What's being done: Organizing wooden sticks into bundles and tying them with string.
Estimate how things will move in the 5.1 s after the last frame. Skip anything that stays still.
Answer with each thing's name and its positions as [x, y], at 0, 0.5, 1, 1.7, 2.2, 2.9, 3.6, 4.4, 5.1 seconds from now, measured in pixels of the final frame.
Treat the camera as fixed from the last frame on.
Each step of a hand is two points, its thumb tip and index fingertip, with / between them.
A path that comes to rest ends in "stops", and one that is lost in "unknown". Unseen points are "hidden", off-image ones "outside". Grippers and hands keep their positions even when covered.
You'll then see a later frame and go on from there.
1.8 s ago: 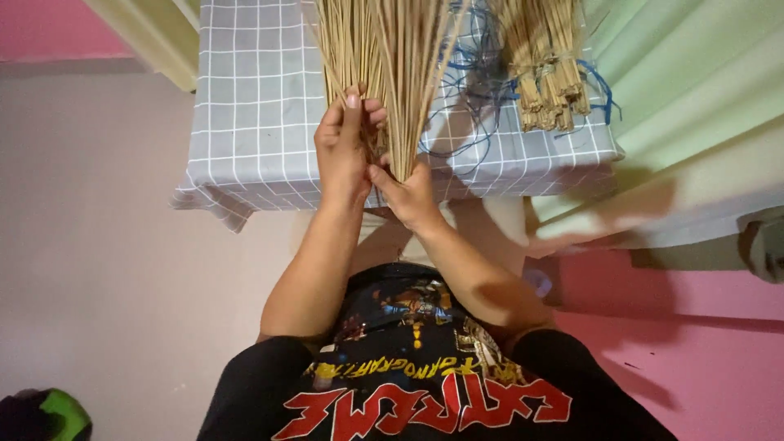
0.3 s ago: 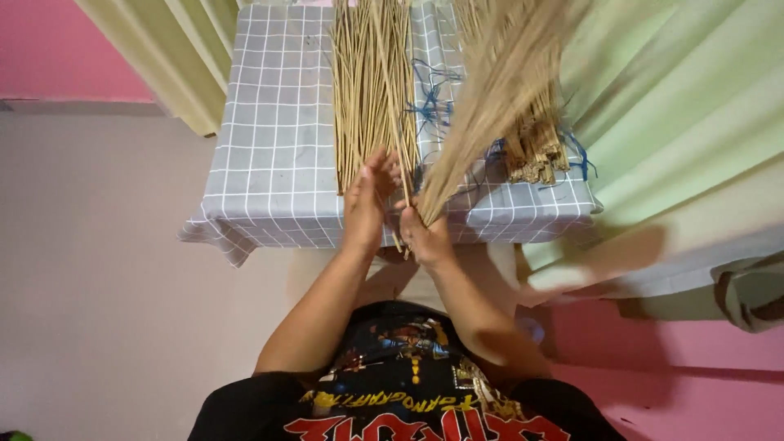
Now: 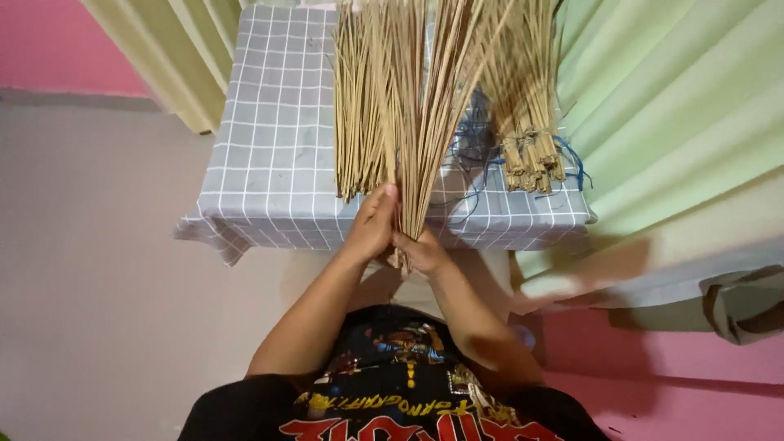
bundle of wooden sticks: [423, 123] [344, 110] [260, 111] [230, 200] [249, 200] [252, 203] [269, 188] [224, 232] [204, 121]
left hand: [390, 183]/[405, 173] [403, 188]/[399, 203] [299, 128]/[300, 125] [306, 221]/[313, 245] [330, 219]/[332, 249] [359, 252]/[343, 268] [365, 251]/[365, 258] [336, 227]/[320, 215] [321, 88]/[284, 121]
right hand: [390, 239]/[390, 215] [373, 263]/[376, 259] [370, 263]/[368, 232] [350, 278]/[373, 270] [358, 284]/[366, 272] [357, 295]/[388, 304] [356, 301]/[378, 289] [503, 141]/[507, 140] [520, 77]/[512, 64]

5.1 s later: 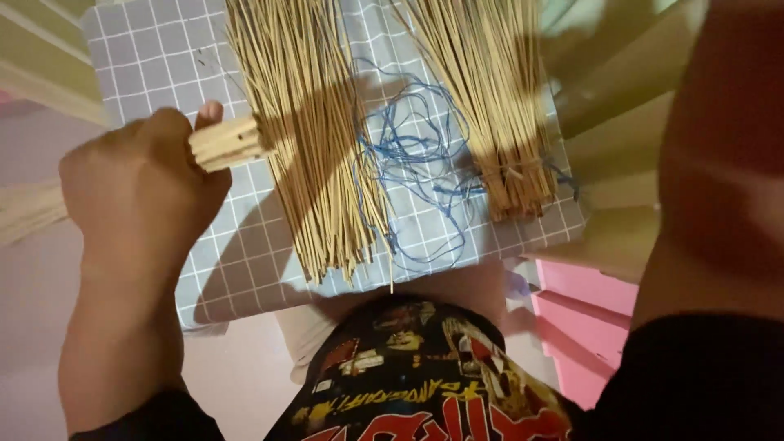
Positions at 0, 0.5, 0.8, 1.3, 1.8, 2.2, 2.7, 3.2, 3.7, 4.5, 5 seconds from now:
bundle of wooden sticks: [61, 198] [136, 134] [167, 131] [162, 142] [180, 153] [184, 164] [185, 156] [177, 153] [249, 152] [210, 157] [208, 158]
piece of blue string: hidden hidden hidden [279, 122] [373, 126] [346, 146] [357, 149] [334, 126] [390, 152] [357, 157] [356, 163]
left hand: [209, 100]/[173, 160] [279, 66]/[246, 85] [345, 111]/[289, 118] [336, 155]/[291, 57] [341, 98]/[328, 68] [334, 118]/[316, 114] [345, 109]/[322, 115] [308, 83]/[297, 93] [384, 143]/[375, 132] [341, 156]/[334, 142] [343, 143]/[333, 145]
right hand: [456, 35]/[443, 17] [351, 31]/[340, 19] [295, 10]/[303, 4] [341, 88]/[324, 86] [387, 131]/[360, 77] [402, 88]/[364, 97] [389, 96]/[362, 102] [361, 208]/[347, 193] [410, 79]/[413, 88] [368, 103]/[363, 115] [366, 103]/[377, 105]

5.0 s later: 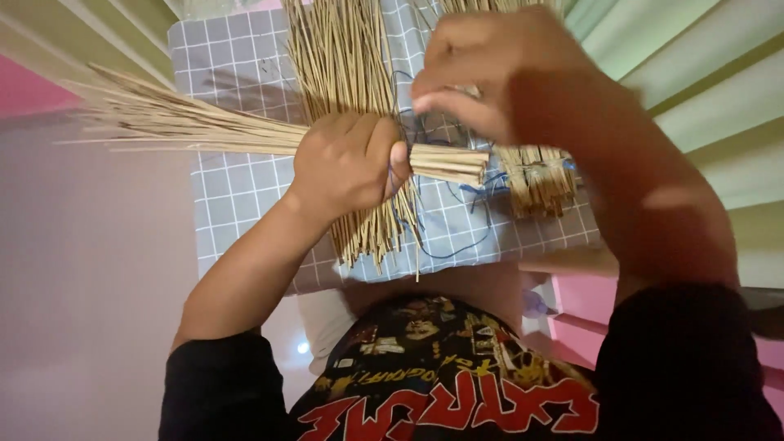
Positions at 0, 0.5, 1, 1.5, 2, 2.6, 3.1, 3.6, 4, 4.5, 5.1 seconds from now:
bundle of wooden sticks: [282, 138] [268, 147] [276, 153] [267, 158] [262, 166] [258, 163] [271, 166] [249, 158] [277, 169] [268, 156] [277, 156]
piece of blue string: [408, 153] [403, 151] [413, 162] [408, 157] [405, 158] [400, 163] [409, 170] [381, 143] [397, 183] [392, 155] [404, 160]
left hand: [399, 133]/[387, 137] [390, 126]/[376, 132] [396, 150]/[385, 146] [396, 151]/[382, 144] [389, 152]/[375, 146] [389, 154]/[374, 149] [401, 162]/[385, 155] [366, 137]/[352, 142] [386, 164]/[374, 168] [382, 137]/[363, 148] [393, 138]/[376, 144]
right hand: [423, 100]/[433, 102] [444, 147]/[443, 160] [408, 184]/[413, 190] [429, 125]/[431, 129] [396, 218]/[395, 223] [417, 158]/[415, 155] [420, 136]/[432, 144] [401, 236]/[383, 234] [442, 102]/[431, 113] [431, 223]/[410, 203] [425, 211]/[425, 210]

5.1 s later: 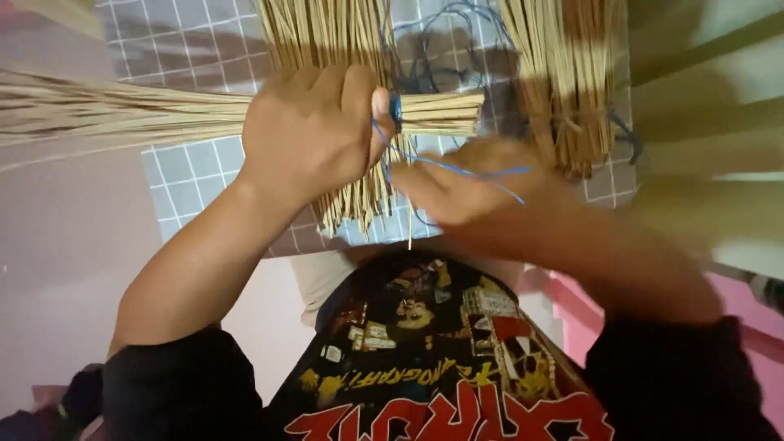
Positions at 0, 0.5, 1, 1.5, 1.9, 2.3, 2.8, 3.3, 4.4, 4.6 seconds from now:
bundle of wooden sticks: [214, 116] [184, 137] [274, 98] [447, 56] [384, 54] [375, 62] [384, 96] [380, 114] stops
piece of blue string: [396, 113] [378, 120] [407, 164] [445, 229] [426, 187] [405, 177] [406, 190] [411, 183] [395, 201] [398, 191]
left hand: [380, 82]/[357, 89] [370, 115]/[339, 108] [387, 145]/[376, 131] [499, 182]/[517, 175] [424, 191]/[423, 179] [394, 178]/[397, 171] [389, 178]/[397, 167] [392, 190]/[403, 186] [379, 200]/[378, 189] [333, 185]/[340, 180]
right hand: [424, 181]/[424, 182] [406, 198]/[375, 194] [432, 152]/[419, 157] [476, 189]/[466, 198] [437, 184]/[431, 184] [431, 194]/[412, 173] [438, 166]/[451, 122] [410, 185]/[405, 173] [406, 196]/[407, 198] [454, 194]/[456, 191]

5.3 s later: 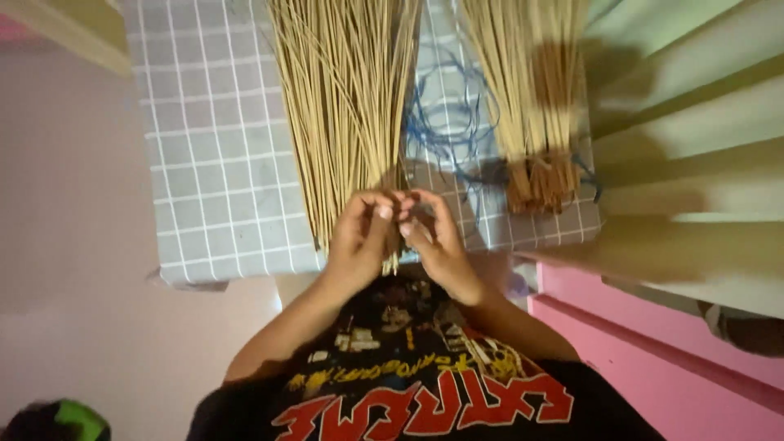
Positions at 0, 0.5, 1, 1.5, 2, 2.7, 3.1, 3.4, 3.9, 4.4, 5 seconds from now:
bundle of wooden sticks: [382, 104] [407, 119] outside outside [517, 11] stops
piece of blue string: [397, 220] [459, 240] [575, 63] [561, 86] [557, 117] stops
tangle of blue strings: [443, 123] [443, 123] [443, 123] [443, 123] [443, 123] [443, 123] [443, 123] [403, 106] [457, 76] [431, 78] [440, 107]
large pile of loose sticks: [328, 110] [328, 110] [328, 110] [328, 110] [328, 110] [323, 76] [315, 67] [315, 70] [304, 74] [293, 116] [293, 116]
left hand: [384, 201]/[390, 198] [369, 220]/[366, 206] [306, 173]/[303, 165] [298, 174]/[297, 168] [301, 176]/[300, 170] [315, 168]/[304, 163] [330, 164]/[307, 155] [329, 162]/[301, 156] [304, 152]/[294, 156] [302, 162]/[295, 168] [314, 160]/[291, 168]
right hand: [403, 222]/[410, 189] [459, 263]/[458, 207] [575, 78]/[582, 32] [561, 103]/[570, 76] [537, 116]/[569, 78] [378, 167]/[396, 159] [354, 172]/[360, 136] [343, 165]/[347, 124] [459, 86]/[450, 90] [420, 136]/[409, 108] [389, 176]/[379, 170]

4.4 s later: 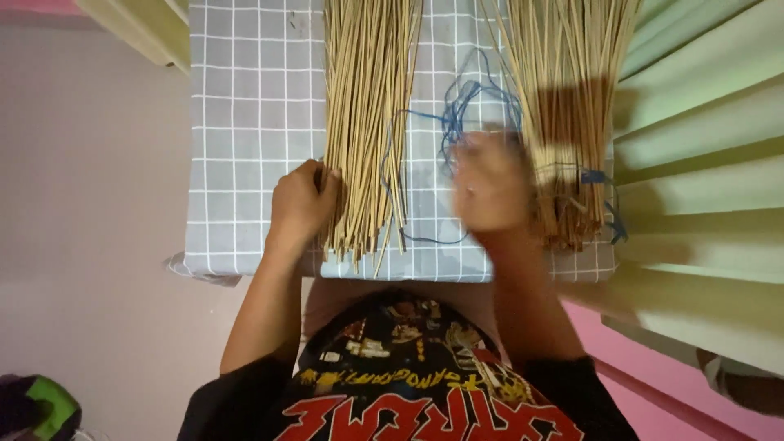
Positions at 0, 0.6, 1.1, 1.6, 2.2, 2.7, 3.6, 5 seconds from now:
tangle of blue strings: [475, 116] [478, 144] [478, 144] [482, 138] [483, 132] stops
small bunch of thin sticks: hidden [350, 178] [361, 144] [361, 144] [351, 131] [485, 117] [454, 139] [562, 95]
left hand: [336, 175]/[326, 179] [349, 176]/[324, 180] [353, 171]/[324, 169] [350, 171]/[325, 173] [332, 169]/[328, 178] [310, 184]/[301, 179] [402, 210]/[403, 203] [328, 182]/[321, 179]
right hand: [459, 170]/[452, 141] [418, 202]/[408, 194] [378, 246]/[391, 238] [501, 179]/[500, 189] [408, 194]/[413, 178] [462, 186]/[457, 175] [420, 182]/[405, 180] [489, 166]/[458, 185]

